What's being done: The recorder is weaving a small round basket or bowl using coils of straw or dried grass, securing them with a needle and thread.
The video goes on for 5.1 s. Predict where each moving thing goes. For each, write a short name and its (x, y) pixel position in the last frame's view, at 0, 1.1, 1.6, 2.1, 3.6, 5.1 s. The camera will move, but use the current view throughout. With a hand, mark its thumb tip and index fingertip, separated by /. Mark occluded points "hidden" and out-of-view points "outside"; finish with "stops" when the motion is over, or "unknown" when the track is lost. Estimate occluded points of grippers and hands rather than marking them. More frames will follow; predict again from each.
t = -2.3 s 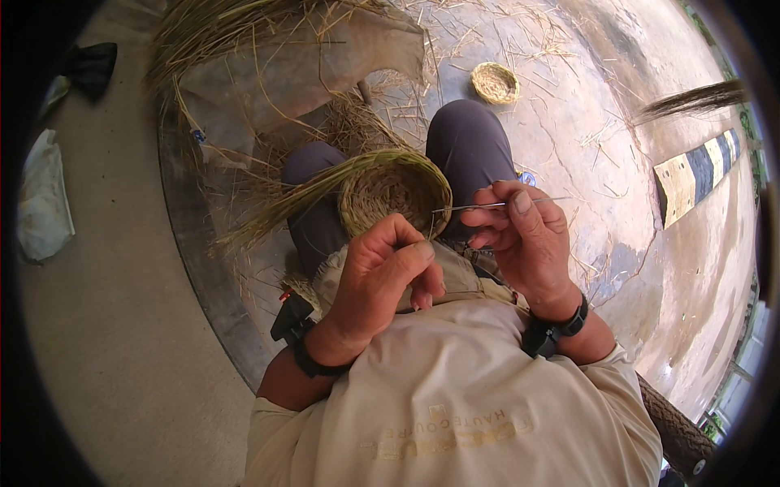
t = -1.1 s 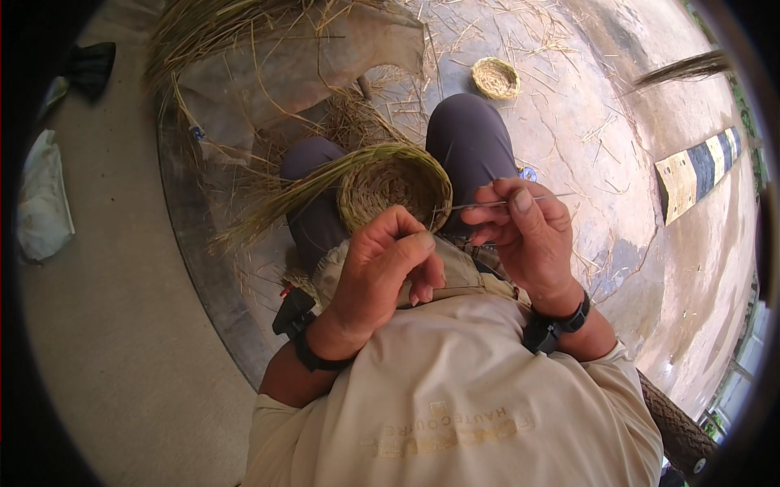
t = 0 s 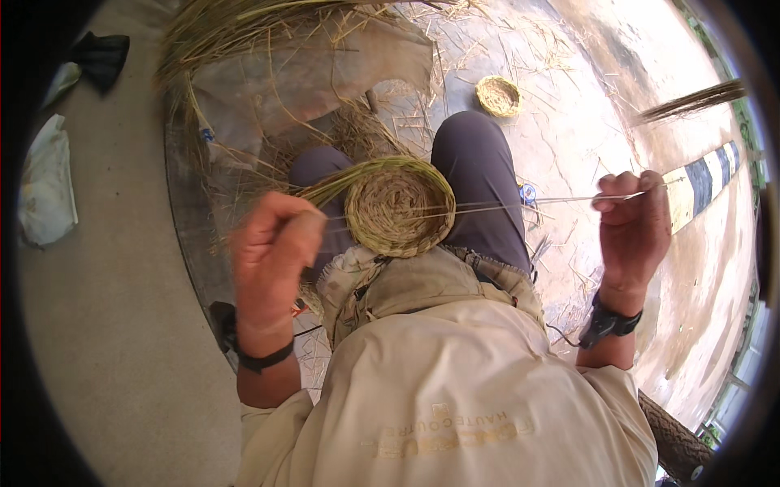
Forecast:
long metal needle: (646, 190) hidden hidden hidden (713, 97) (471, 190)
thin thread: (475, 206) (422, 220) (403, 235) (513, 214) (471, 181) (447, 174)
left hand: (307, 214)/(312, 214) (101, 238)/(106, 239) (115, 257)/(119, 260) (75, 214)/(79, 224) (400, 196)/(389, 191) (375, 246)/(380, 231)
right hand: (661, 189)/(641, 180) (687, 219)/(685, 223) (701, 216)/(698, 213) (733, 212)/(728, 216) (709, 126)/(699, 101) (492, 217)/(491, 216)

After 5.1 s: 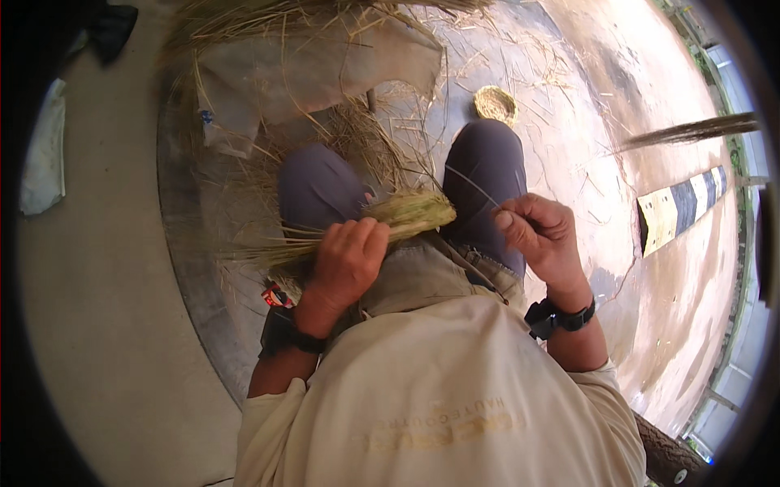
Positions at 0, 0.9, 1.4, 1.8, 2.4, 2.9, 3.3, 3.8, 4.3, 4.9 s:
coiled straw basket with loose stalks: (405, 217) (429, 208) stops
long metal needle: (479, 191) (506, 194) (474, 200) (461, 198) (442, 195) (424, 192) (420, 186) (421, 187) (423, 191) hidden
thin thread: (457, 174) (471, 190) (446, 203) (444, 201) (444, 205) (434, 206) (432, 201) (429, 199) (435, 203) (452, 221)
left hand: (372, 241)/(380, 226) (404, 194)/(398, 197) (411, 177)/(419, 176) (413, 182)/(425, 177) (412, 187)/(418, 186) (422, 201)/(420, 201) (425, 204)/(432, 200) (427, 207)/(427, 201) (415, 202)/(417, 198) (419, 224)/(428, 219)
right hand: (498, 219)/(496, 218) (492, 222)/(492, 224) (461, 225)/(463, 226) (444, 229)/(450, 229) (470, 224)/(460, 207) (447, 224)/(425, 188) (456, 228)/(435, 189) (459, 232)/(432, 190) (454, 228)/(441, 190) (482, 216)/(478, 214)

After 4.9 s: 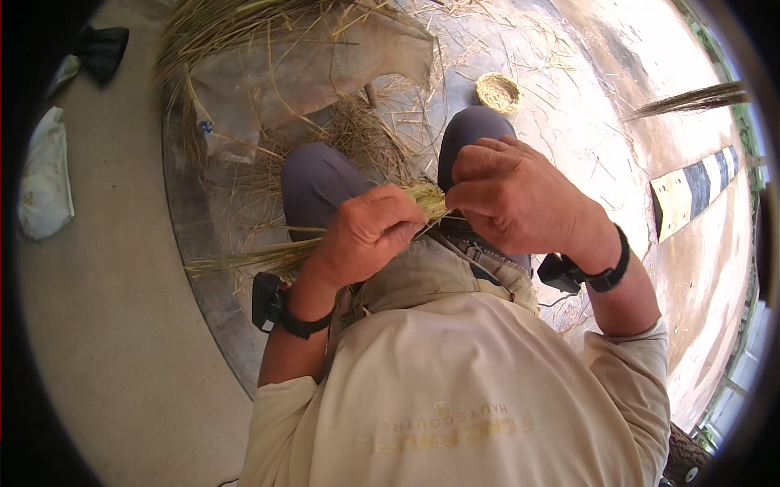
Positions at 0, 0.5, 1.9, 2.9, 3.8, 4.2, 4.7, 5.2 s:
long metal needle: hidden hidden hidden hidden hidden hidden (469, 176) (564, 188)
thin thread: (442, 218) hidden (532, 188) (497, 180) (424, 219) (427, 226) (442, 225) (470, 232)
left hand: (411, 223)/(418, 217) (409, 204)/(406, 195) (395, 207)/(393, 203) (373, 200)/(372, 194) (415, 224)/(416, 218) (415, 232)/(419, 222) (415, 232)/(416, 227) (419, 240)/(422, 238)
right hand: (473, 211)/(468, 209) (423, 210)/(416, 202) (691, 192)/(688, 199) (729, 247)/(731, 243) (432, 225)/(432, 215) (431, 227)/(437, 224) (459, 216)/(461, 205) (523, 232)/(524, 210)

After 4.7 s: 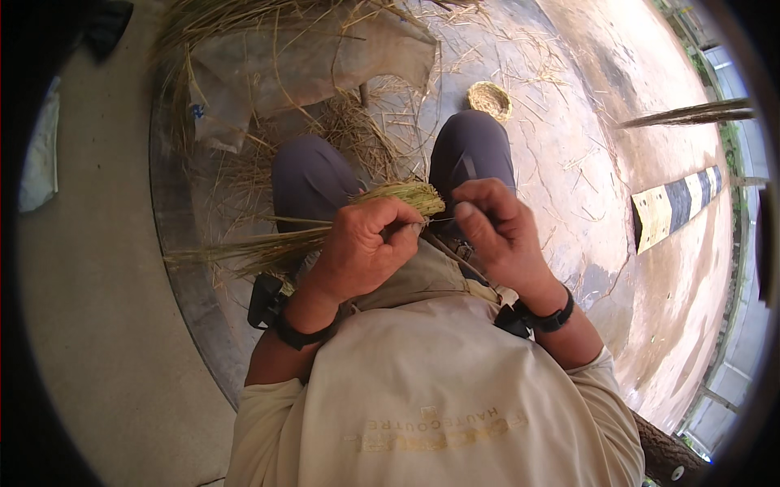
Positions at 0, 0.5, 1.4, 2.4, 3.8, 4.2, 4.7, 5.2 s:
coiled straw basket with loose stalks: (402, 198) (402, 198) (393, 203) (389, 250) (401, 211) (389, 209) stops
long metal needle: (469, 174) (558, 192) (577, 169) (485, 163) (362, 319) (399, 192) (378, 205) (374, 209)
thin thread: (440, 220) (466, 230) (489, 187) (410, 172) (479, 191) (485, 176) (483, 203) (483, 203)
left hand: (412, 227)/(414, 221) (415, 235)/(418, 233) (360, 215)/(361, 187) (359, 202)/(394, 175) (357, 205)/(350, 189) (336, 183)/(329, 171) (343, 191)/(335, 178) (341, 193)/(332, 180)
right hand: (458, 213)/(460, 202) (516, 232)/(519, 210) (564, 180)/(564, 171) (490, 109)/(455, 124) (381, 299)/(362, 286) (428, 228)/(419, 204) (397, 233)/(395, 224) (388, 236)/(386, 242)

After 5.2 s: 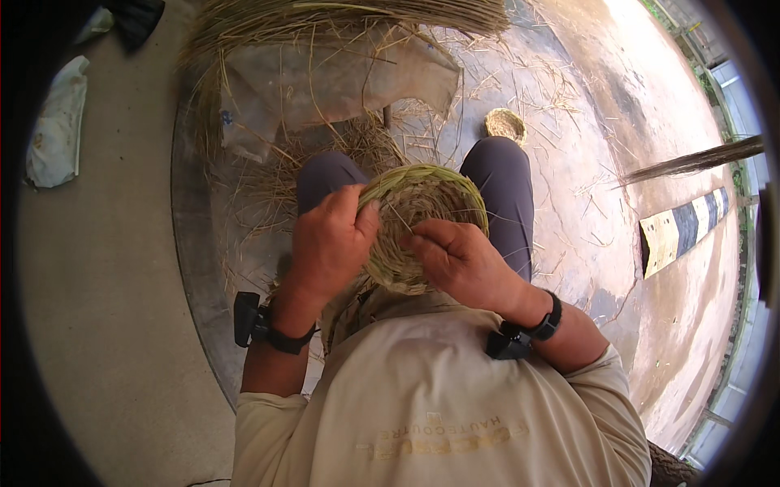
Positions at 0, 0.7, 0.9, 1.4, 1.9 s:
coiled straw basket with loose stalks: (419, 223) (420, 229) (417, 220) (434, 251) (358, 219)
thin thread: (502, 219) (506, 224) (502, 219) (486, 220) (457, 221)
left hand: (371, 204)/(364, 191) (379, 211)/(372, 192) (371, 209)/(369, 185) (394, 222)/(397, 212) (309, 198)/(311, 173)
right hand: (414, 246)/(412, 252) (405, 233)/(404, 236) (410, 243)/(414, 248) (404, 176)/(417, 181) (536, 144)/(502, 139)

